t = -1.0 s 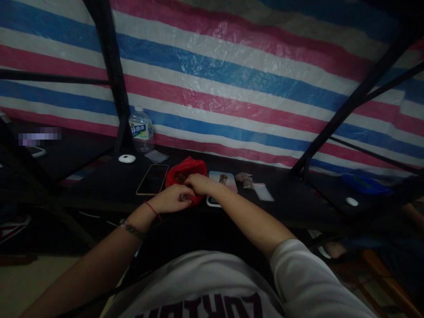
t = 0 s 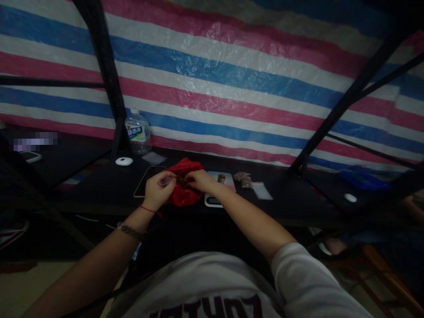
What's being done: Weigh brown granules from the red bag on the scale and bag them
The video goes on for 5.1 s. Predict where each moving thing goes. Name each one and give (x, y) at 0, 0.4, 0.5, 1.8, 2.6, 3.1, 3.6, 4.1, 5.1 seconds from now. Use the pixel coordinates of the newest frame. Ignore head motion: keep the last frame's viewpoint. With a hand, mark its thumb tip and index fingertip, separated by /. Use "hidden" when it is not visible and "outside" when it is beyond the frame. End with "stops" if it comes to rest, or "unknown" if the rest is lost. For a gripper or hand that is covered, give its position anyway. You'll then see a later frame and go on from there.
small clear zip bag: (166, 181) (175, 186) (176, 186) (168, 182) stops
left hand: (174, 180)/(176, 178) (181, 188)/(184, 187) (181, 189)/(183, 188) (174, 181)/(177, 179) stops
right hand: (189, 184)/(185, 183) (216, 170)/(213, 168) (220, 171)/(218, 168) (186, 191)/(180, 191) (200, 176)/(194, 175) (224, 173)/(219, 171) (225, 175)/(220, 173) (184, 191)/(181, 190) (213, 179)/(213, 179)

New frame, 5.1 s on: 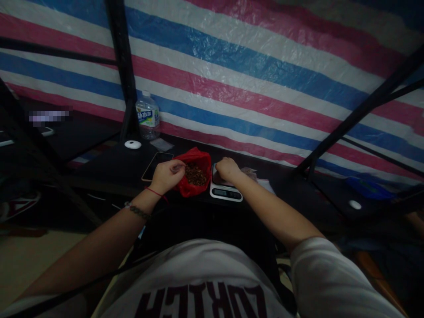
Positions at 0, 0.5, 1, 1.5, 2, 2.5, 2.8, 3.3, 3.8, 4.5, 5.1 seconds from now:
right hand: (220, 171)/(219, 170) (201, 174)/(195, 174) (199, 182)/(193, 180) (199, 179)/(193, 178) (194, 181)/(191, 179) (196, 179)/(193, 179) (206, 171)/(201, 171) (238, 165)/(234, 164) (233, 168)/(229, 167) (233, 171)/(231, 169) (238, 175)/(235, 175)

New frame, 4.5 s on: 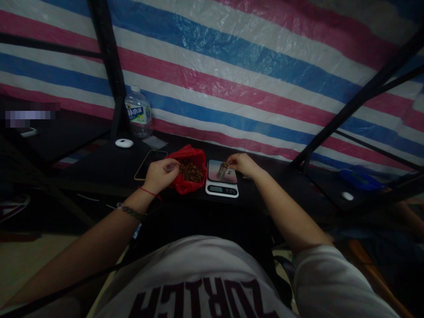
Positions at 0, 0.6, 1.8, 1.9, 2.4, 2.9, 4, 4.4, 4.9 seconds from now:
small clear measuring cup: (222, 170) (222, 170) hidden hidden (224, 170) (227, 165) (227, 172) (227, 170) (234, 169)
small clear zip bag: (170, 167) (170, 167) (211, 165) (213, 164) (201, 158) (208, 168) (213, 174) (214, 174) (212, 169)
left hand: (177, 167)/(179, 165) (176, 168)/(179, 165) (213, 173)/(212, 163) (215, 171)/(216, 160) (210, 162)/(205, 157) (216, 176)/(213, 166) (222, 181)/(218, 172) (226, 180)/(221, 171) (223, 175)/(219, 166)
right hand: (228, 167)/(226, 165) (233, 171)/(231, 171) (212, 168)/(208, 167) (214, 168)/(212, 165) (225, 168)/(229, 160) (222, 171)/(226, 161) (223, 177)/(221, 166) (228, 174)/(226, 157) (230, 174)/(227, 161)

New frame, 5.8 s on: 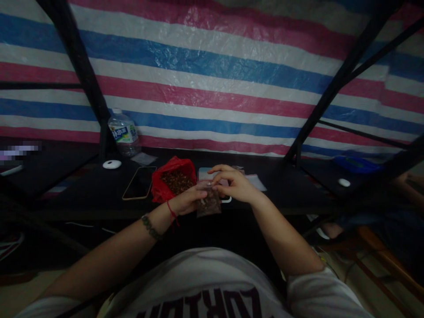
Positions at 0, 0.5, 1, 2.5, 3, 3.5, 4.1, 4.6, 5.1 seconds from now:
small clear zip bag: (209, 201) (214, 189) (213, 186) (211, 191) (210, 188) (212, 184) (211, 181) (242, 173) (242, 182)
left hand: (208, 194)/(219, 188) (217, 197)/(217, 185) (208, 177)/(207, 176) (210, 185)/(211, 185) (210, 182)/(209, 183) (208, 179)/(206, 182) (205, 176)/(204, 172) (180, 173)/(184, 172) (189, 191)/(182, 178)
right hand: (213, 188)/(212, 189) (221, 181)/(218, 174) (220, 177)/(220, 179) (213, 184)/(212, 185) (213, 181)/(216, 182) (214, 181)/(215, 177) (207, 189)/(206, 181) (243, 175)/(242, 173) (232, 172)/(232, 171)

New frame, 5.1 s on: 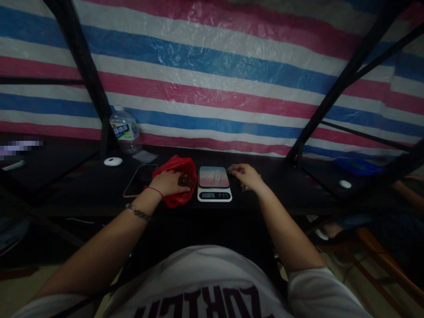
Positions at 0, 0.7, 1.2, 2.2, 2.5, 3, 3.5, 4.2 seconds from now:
small clear measuring cup: (231, 170) (230, 174) (215, 178) (182, 174) (181, 174) (181, 173) (179, 177) (177, 177)
left hand: (190, 189)/(183, 176) (191, 182)/(185, 177) (190, 177)/(185, 177) (173, 158)/(175, 161) (172, 159)/(174, 163) (170, 158)/(175, 161) (168, 157)/(172, 160) (167, 155)/(171, 157)
right hand: (234, 172)/(233, 170) (228, 174)/(226, 172) (214, 178)/(212, 170) (175, 182)/(179, 174) (173, 181)/(178, 173) (176, 179)/(177, 173) (175, 183)/(176, 176) (170, 184)/(171, 179)

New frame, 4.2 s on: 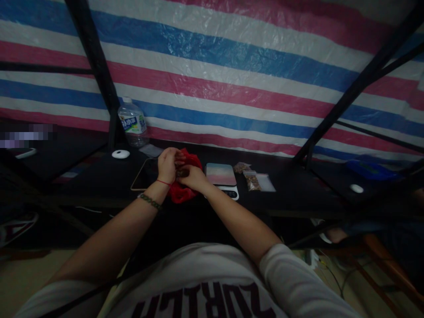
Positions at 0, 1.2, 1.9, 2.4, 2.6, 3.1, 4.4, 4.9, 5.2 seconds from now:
small clear measuring cup: (184, 173) (190, 167) (189, 170) (189, 169) (189, 169) (191, 169) (211, 165) (224, 174) (223, 174)
left hand: (175, 150)/(179, 152) (184, 153)/(189, 158) (183, 154)/(191, 160) (185, 154)/(195, 162) (186, 153)/(196, 158) (190, 158)/(195, 158) (191, 179)/(192, 174) (184, 181)/(189, 179) (184, 180)/(189, 179)
right hand: (177, 179)/(178, 174) (187, 172)/(185, 161) (182, 174)/(184, 166) (182, 175)/(186, 167) (183, 176)/(184, 169) (182, 175)/(185, 167) (208, 170)/(210, 162) (225, 176)/(228, 167) (255, 169)/(257, 164)

